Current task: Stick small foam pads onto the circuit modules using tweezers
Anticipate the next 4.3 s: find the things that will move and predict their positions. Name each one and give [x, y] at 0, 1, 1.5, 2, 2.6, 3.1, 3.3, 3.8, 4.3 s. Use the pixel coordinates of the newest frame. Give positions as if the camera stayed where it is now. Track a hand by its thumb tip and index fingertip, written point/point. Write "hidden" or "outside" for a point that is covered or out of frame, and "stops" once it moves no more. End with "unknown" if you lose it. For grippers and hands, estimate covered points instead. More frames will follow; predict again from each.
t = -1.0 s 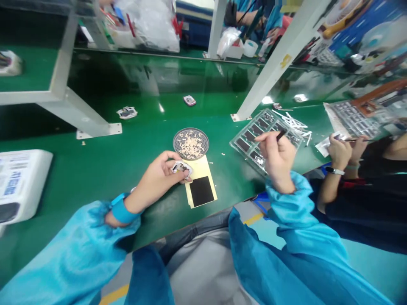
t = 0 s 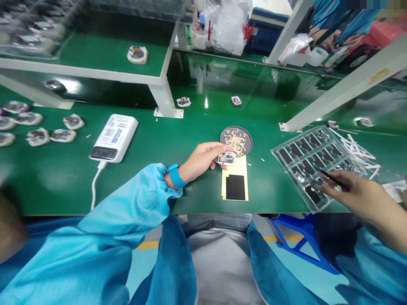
black tweezers: [305, 182] [244, 149] [243, 148] [247, 147] [244, 147] [245, 146] [244, 146] [253, 143] [248, 155]
white module housing: [226, 158] [226, 146] [226, 147] [230, 145] [231, 146] [234, 147] [233, 147] [233, 149] [230, 149]
small circuit board: [288, 180] [228, 150] [228, 152] [229, 151] [228, 152] [230, 151] [229, 151] [231, 153] [227, 153]
left hand: [229, 148]/[234, 152] [224, 161]/[232, 142] [229, 159]/[232, 143] [234, 159]/[233, 142] [232, 154]/[234, 145] [229, 153]/[232, 148] [230, 153]/[232, 148] [231, 154]/[231, 151] [226, 155]/[231, 151]

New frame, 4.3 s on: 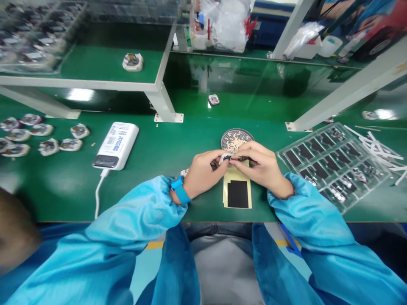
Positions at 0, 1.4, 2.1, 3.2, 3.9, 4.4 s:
black tweezers: [249, 161] [255, 149] [249, 164] stops
white module housing: [226, 158] hidden [180, 112] stops
purple module housing: [186, 173] [186, 173] [221, 174] stops
left hand: [227, 161]/[232, 156] [213, 103]/[206, 93] [229, 174]/[234, 174] [223, 176]/[232, 172] stops
right hand: [234, 164]/[232, 157] [251, 153]/[250, 151] [240, 171]/[242, 166] stops

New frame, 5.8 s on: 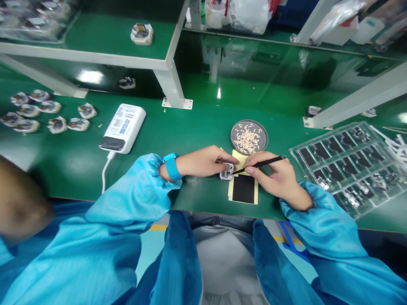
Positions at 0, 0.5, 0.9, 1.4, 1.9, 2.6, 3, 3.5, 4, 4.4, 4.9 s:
black tweezers: [259, 164] [257, 163] outside [366, 198] [328, 178] [264, 145] [254, 149] [256, 146] [257, 144] stops
purple module housing: [226, 171] [236, 172] [262, 165] [259, 173] [237, 164] [240, 143] [244, 144] [244, 144] [248, 143] stops
small circuit board: hidden hidden hidden [350, 196] [321, 182] [244, 144] [245, 145] [244, 147] [248, 145] stops
left hand: [231, 168]/[241, 164] [233, 167]/[242, 165] [242, 166]/[242, 151] [245, 164]/[238, 163] [242, 150]/[245, 155] [233, 154]/[240, 135] [233, 159]/[241, 136] [238, 153]/[241, 137] [243, 152]/[244, 139] [238, 151]/[241, 144] [238, 148]/[240, 141]
right hand: [247, 171]/[248, 168] [251, 166]/[251, 164] [396, 186]/[367, 189] [345, 194]/[350, 200] unknown

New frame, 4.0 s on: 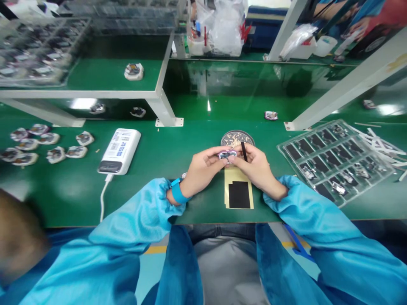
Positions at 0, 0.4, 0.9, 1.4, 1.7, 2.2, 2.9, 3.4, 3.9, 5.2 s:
black tweezers: [244, 152] [244, 151] [245, 150] [245, 159] [240, 159] [247, 151] [283, 156] [259, 172] [255, 171] [259, 156]
purple module housing: [228, 155] [229, 155] [227, 154] [223, 157] [221, 158] [220, 143] [174, 109] stops
purple module housing: [184, 175] [184, 175] [184, 175] [184, 175] [184, 175] [184, 175] [184, 175] [214, 207] [207, 207] [221, 172]
small circuit board: [228, 157] [229, 157] [229, 155] [224, 158] [221, 160] [220, 143] [188, 111] stops
left hand: [232, 161]/[232, 148] [228, 160]/[230, 153] [228, 157]/[229, 150] [224, 160]/[230, 153] [224, 161]/[230, 154] [218, 141]/[221, 133] [195, 185]/[192, 162] [215, 195]/[210, 170] [209, 213]/[208, 195] [225, 170]/[230, 164]
right hand: [227, 158]/[231, 153] [225, 157]/[231, 157] [229, 151]/[230, 154] [231, 161]/[230, 157] [231, 162]/[229, 158] [237, 153]/[236, 150] [276, 156]/[270, 158] [251, 176]/[252, 172] [247, 176]/[248, 173] [246, 163]/[249, 159]

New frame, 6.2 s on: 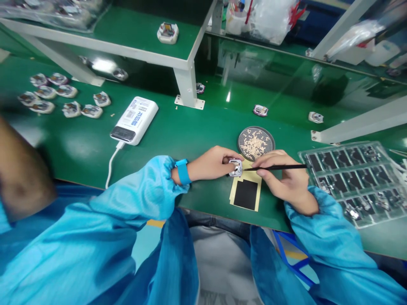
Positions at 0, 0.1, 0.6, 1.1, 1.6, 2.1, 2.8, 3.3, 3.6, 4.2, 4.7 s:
black tweezers: [275, 168] [273, 167] [277, 166] [375, 194] [366, 214] [328, 191] [261, 150] [262, 149] [262, 149] [262, 148] [263, 153]
purple module housing: [235, 167] [235, 167] [236, 164] [241, 168] [239, 159] [238, 158] [236, 148] [237, 150] [237, 151] [238, 151] [240, 149]
left hand: [236, 167]/[245, 161] [236, 167]/[245, 161] [240, 163]/[246, 153] [248, 169]/[246, 165] [241, 152]/[246, 154] [245, 158]/[244, 152] [231, 159]/[243, 138] [240, 160]/[243, 140] [241, 160]/[244, 140] [241, 161]/[243, 140] [244, 163]/[245, 141]
right hand: [255, 172]/[260, 168] [255, 173]/[259, 169] [259, 170]/[269, 167] [388, 188]/[348, 185] [348, 209]/[357, 218] unknown

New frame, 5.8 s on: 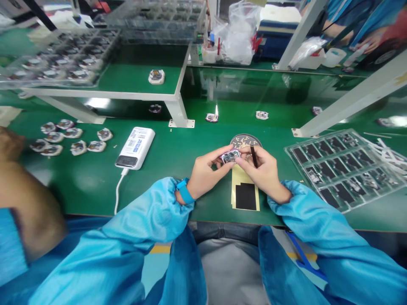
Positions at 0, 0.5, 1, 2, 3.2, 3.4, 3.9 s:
black tweezers: [254, 157] [252, 163] [257, 161] [273, 168] [291, 168] [267, 161] [257, 163]
purple module housing: [230, 156] [227, 152] [228, 152] [239, 175] [239, 175] [237, 170] [235, 165]
small circuit board: [230, 157] [227, 153] [228, 153] [240, 176] [240, 175] [238, 171] [235, 166]
left hand: [234, 165]/[232, 146] [229, 159]/[230, 143] [231, 159]/[228, 142] [239, 182]/[247, 167] [241, 176]/[247, 167] [240, 173]/[244, 162] [238, 169]/[239, 159]
right hand: [237, 161]/[241, 152] [239, 159]/[235, 153] [239, 160]/[237, 151] [264, 167]/[261, 172] [307, 158]/[280, 169] [249, 166]/[252, 165] [238, 170]/[242, 167]

